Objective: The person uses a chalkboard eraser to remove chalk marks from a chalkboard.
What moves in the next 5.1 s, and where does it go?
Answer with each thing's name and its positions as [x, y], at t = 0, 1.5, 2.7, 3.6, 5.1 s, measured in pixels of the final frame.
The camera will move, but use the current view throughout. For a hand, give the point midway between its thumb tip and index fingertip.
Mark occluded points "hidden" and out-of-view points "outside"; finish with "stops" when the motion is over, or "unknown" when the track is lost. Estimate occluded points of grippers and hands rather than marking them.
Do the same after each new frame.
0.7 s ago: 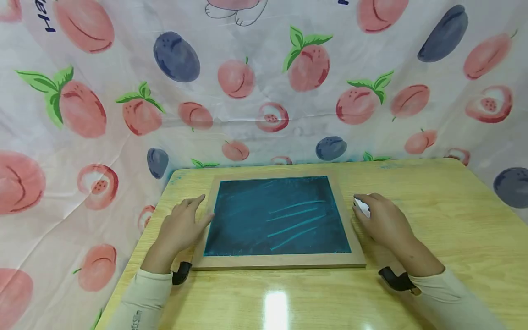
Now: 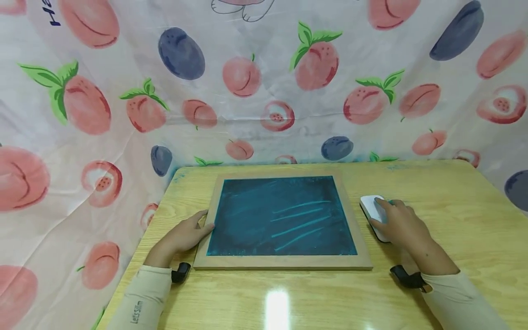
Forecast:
white chalkboard eraser: [376, 214] [372, 209] [345, 225] [341, 227] [341, 227]
right hand: [374, 210] [371, 207] [343, 226] [337, 230] [337, 228]

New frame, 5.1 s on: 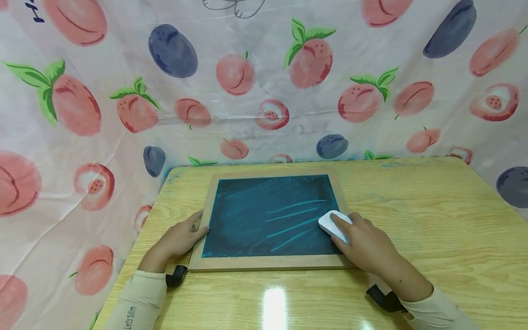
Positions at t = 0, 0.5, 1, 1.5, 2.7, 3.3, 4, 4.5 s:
white chalkboard eraser: [337, 226] [336, 226] [324, 232] [299, 241] [330, 225] [295, 243] [316, 228] [333, 217]
right hand: [333, 228] [332, 228] [320, 235] [295, 244] [328, 229] [295, 249] [316, 234] [332, 220]

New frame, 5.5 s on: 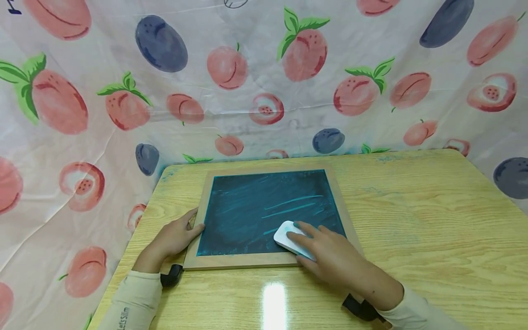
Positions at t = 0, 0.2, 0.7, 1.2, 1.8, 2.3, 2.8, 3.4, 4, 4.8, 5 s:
white chalkboard eraser: [295, 239] [310, 226] [331, 215] [324, 217] [284, 238] [313, 219] [325, 211] [314, 218] [270, 241] [313, 213] [321, 207]
right hand: [293, 245] [309, 231] [329, 218] [321, 221] [283, 244] [310, 222] [322, 214] [311, 223] [269, 248] [310, 216] [319, 209]

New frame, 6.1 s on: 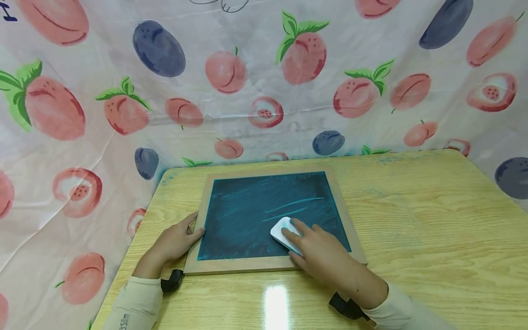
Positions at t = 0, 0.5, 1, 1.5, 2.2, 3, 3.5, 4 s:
white chalkboard eraser: [289, 236] [293, 230] [316, 211] [314, 211] [285, 236] [308, 215] [301, 219] [278, 239]
right hand: [287, 241] [292, 234] [314, 214] [311, 216] [282, 242] [306, 218] [299, 223] [275, 247]

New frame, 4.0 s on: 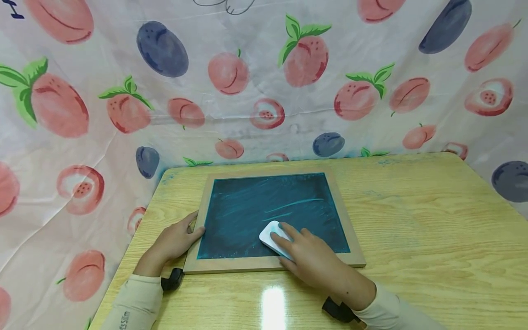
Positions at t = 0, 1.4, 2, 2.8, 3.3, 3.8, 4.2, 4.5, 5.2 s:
white chalkboard eraser: [278, 239] [301, 217] [271, 234] [298, 215] [290, 219] [261, 240] [281, 223] [290, 217] [276, 222]
right hand: [275, 247] [299, 221] [268, 239] [295, 218] [286, 223] [259, 247] [279, 229] [287, 221] [273, 229]

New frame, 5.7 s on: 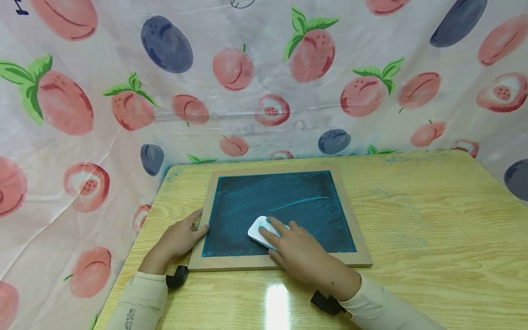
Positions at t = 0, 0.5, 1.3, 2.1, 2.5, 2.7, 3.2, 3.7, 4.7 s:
white chalkboard eraser: [266, 234] [296, 211] [273, 234] [310, 212] [329, 203] [334, 201] [321, 205] [305, 214] [320, 203]
right hand: [265, 240] [293, 214] [271, 240] [307, 215] [326, 204] [331, 201] [318, 208] [304, 217] [317, 205]

